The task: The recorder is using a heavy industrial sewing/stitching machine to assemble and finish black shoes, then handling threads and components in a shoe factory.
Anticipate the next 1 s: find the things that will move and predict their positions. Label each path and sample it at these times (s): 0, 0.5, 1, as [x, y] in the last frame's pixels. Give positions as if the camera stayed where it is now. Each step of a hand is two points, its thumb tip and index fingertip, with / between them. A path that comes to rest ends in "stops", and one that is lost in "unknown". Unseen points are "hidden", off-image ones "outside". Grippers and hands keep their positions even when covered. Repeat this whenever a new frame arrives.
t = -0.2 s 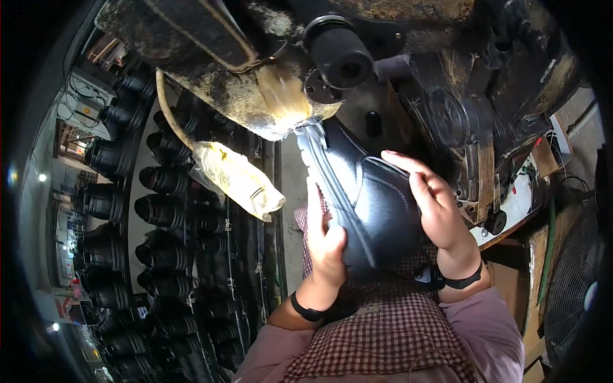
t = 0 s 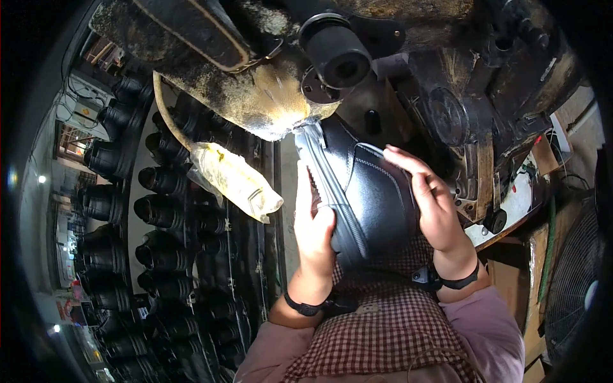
black leather shoe: [361, 194] [349, 178] [344, 164]
left hand: [332, 208]/[308, 164] [303, 169]/[293, 138] [289, 149]/[293, 142]
right hand: [417, 172]/[391, 157] [399, 187]/[381, 159] [436, 176]/[421, 173]

